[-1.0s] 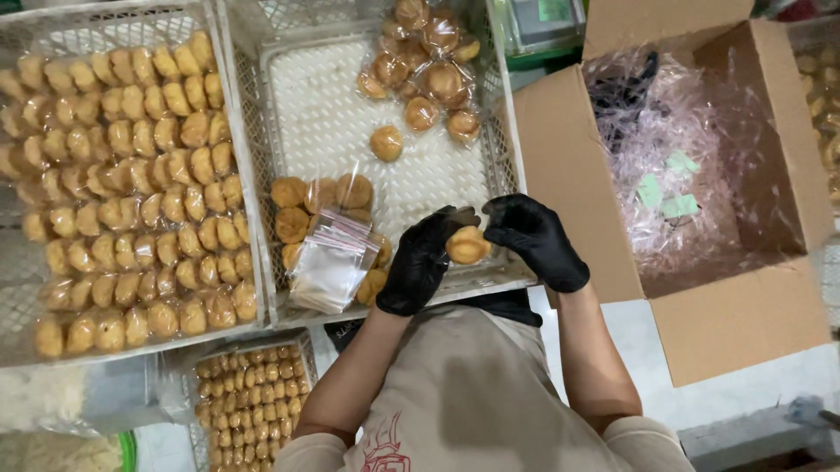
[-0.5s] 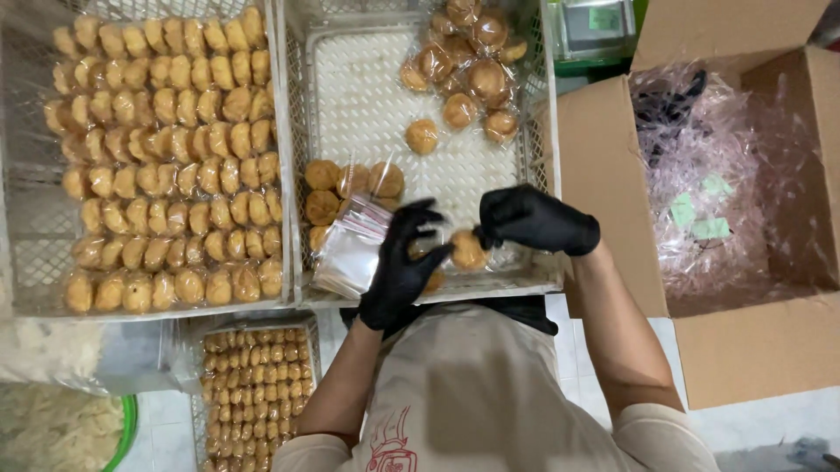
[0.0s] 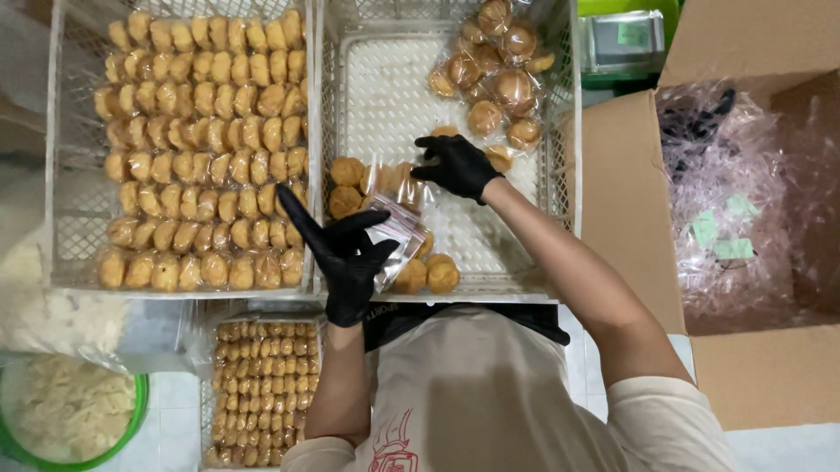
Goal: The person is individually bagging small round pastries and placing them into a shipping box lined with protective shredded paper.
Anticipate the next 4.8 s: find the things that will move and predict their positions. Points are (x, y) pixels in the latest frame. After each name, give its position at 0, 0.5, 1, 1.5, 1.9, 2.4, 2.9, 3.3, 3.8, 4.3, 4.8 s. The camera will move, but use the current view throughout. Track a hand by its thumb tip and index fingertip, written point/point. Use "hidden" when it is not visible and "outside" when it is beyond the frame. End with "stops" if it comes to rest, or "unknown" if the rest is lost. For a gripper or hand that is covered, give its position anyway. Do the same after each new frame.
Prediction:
round golden pastry: (441, 271) (441, 271) (439, 270) (471, 238) (489, 231) (498, 239) (493, 269) (532, 285) (573, 285) (559, 273) (534, 256)
small clear plastic bag: (391, 236) (400, 210) (398, 208) (403, 216) (478, 229) (489, 241) (490, 266) (524, 279) (565, 283) (552, 273) (532, 259)
left hand: (401, 239)/(324, 188) (406, 205)/(395, 188) (390, 212)/(380, 198) (412, 218)/(401, 207) (469, 244)/(464, 219) (500, 264)/(488, 219) (495, 249)/(490, 216) (512, 269)/(513, 232) (541, 274)/(547, 240) (526, 259)/(533, 223) (502, 234)/(513, 212)
right hand: (413, 174)/(419, 146) (430, 212)/(425, 195) (432, 281)/(443, 263) (471, 243)/(471, 214) (492, 212)/(496, 204) (503, 236)/(502, 218) (509, 261)/(509, 270) (531, 223)/(536, 224) (570, 235)/(587, 223) (747, 250)/(760, 236) (546, 266)/(559, 248)

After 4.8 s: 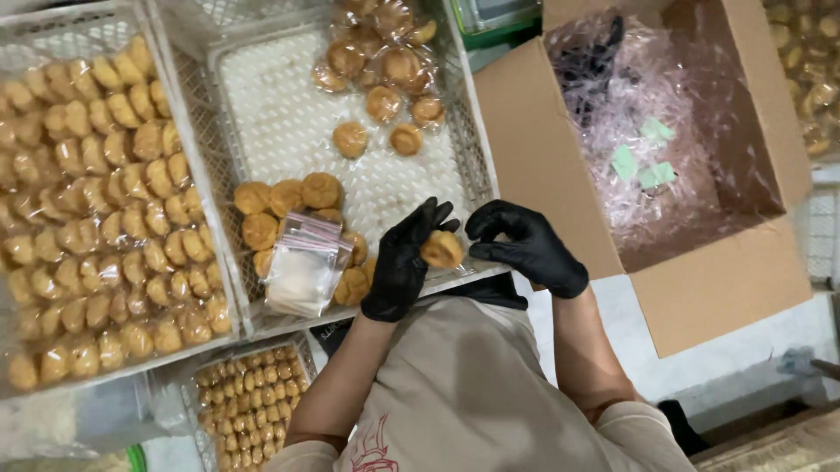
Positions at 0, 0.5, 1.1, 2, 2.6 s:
round golden pastry: (442, 249) (393, 304) (311, 99) stops
small clear plastic bag: (445, 250) (393, 304) (311, 99) stops
round golden pastry: (353, 246) (353, 246) (353, 246) (358, 235) (374, 214)
small clear plastic bag: (306, 267) (306, 267) (315, 254) (310, 253) (329, 262)
left hand: (423, 224)/(431, 197) (412, 277)/(415, 260) (318, 267)/(298, 241) (294, 246)/(281, 240) (329, 250)/(320, 232)
right hand: (468, 248)/(475, 228) (439, 268)/(435, 273) (324, 196)/(324, 167) (352, 253)/(335, 214) (366, 227)/(374, 183)

